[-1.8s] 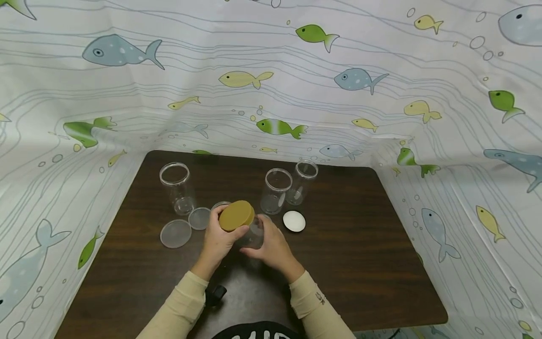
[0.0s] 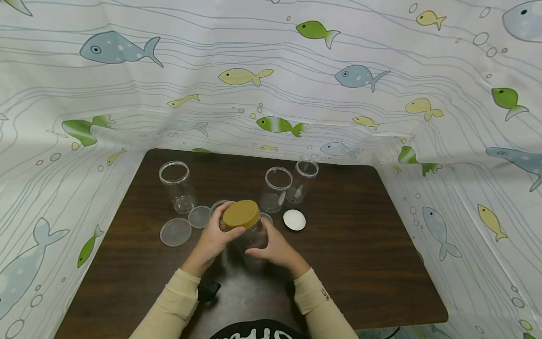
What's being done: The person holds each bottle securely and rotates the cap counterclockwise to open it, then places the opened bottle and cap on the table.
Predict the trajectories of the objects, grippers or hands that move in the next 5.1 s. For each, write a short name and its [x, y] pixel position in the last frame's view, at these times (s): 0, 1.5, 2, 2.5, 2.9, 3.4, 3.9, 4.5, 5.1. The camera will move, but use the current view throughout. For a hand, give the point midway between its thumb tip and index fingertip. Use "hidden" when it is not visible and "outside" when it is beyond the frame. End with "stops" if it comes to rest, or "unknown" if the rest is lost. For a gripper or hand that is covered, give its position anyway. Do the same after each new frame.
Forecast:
mustard-yellow screw cap: [241, 215] [240, 215] [240, 224] [239, 229] [241, 218] [240, 216] [236, 232] [237, 215] [237, 225]
clear plastic jar: [252, 240] [251, 241] [250, 251] [250, 257] [251, 244] [251, 240] [247, 259] [248, 239] [247, 252]
left hand: [234, 215] [236, 217] [229, 219] [234, 226] [238, 217] [233, 212] [232, 231] [233, 214] [230, 217]
right hand: [243, 235] [242, 235] [243, 240] [241, 247] [242, 238] [243, 236] [240, 249] [239, 235] [241, 239]

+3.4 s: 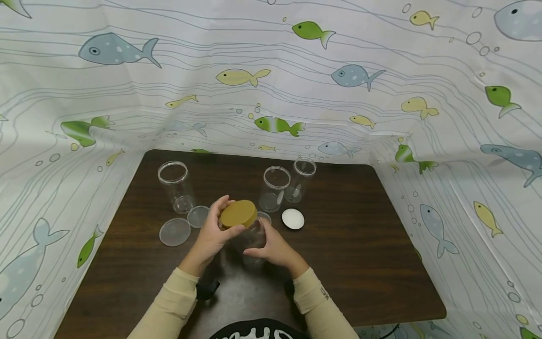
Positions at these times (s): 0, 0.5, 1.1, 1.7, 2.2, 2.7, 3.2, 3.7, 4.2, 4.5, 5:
mustard-yellow screw cap: [239, 215] [235, 230] [236, 214] [235, 223] [237, 219] [231, 209] [229, 208] [231, 222] [223, 208] [216, 202] [212, 206]
clear plastic jar: [250, 238] [246, 257] [247, 237] [246, 251] [247, 245] [245, 229] [243, 227] [245, 247] [242, 227] [248, 223] [252, 221]
left hand: [231, 211] [230, 229] [231, 213] [229, 216] [234, 220] [228, 209] [225, 208] [231, 221] [220, 209] [207, 203] [211, 207]
right hand: [241, 235] [238, 248] [238, 234] [239, 238] [238, 237] [236, 230] [238, 229] [238, 239] [241, 234] [246, 231] [249, 228]

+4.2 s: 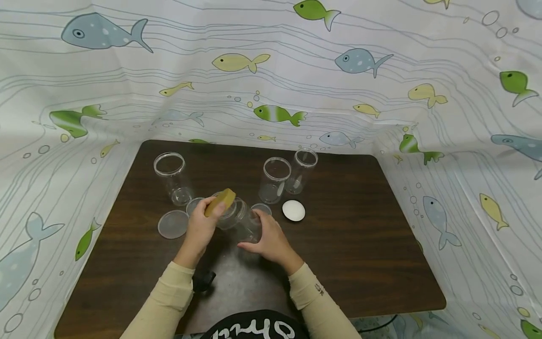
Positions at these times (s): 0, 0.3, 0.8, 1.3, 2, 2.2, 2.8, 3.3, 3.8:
mustard-yellow screw cap: [221, 202] [215, 196] [210, 200] [208, 199] [207, 190] [209, 189] [214, 179] [218, 181] [220, 184]
clear plastic jar: [241, 221] [248, 217] [251, 215] [254, 214] [259, 214] [261, 214] [266, 219] stops
left hand: [218, 203] [205, 197] [209, 201] [204, 199] [201, 190] [202, 189] [208, 178] [212, 179] [213, 184]
right hand: [241, 228] [245, 225] [249, 221] [252, 221] [257, 221] [259, 221] [264, 223] stops

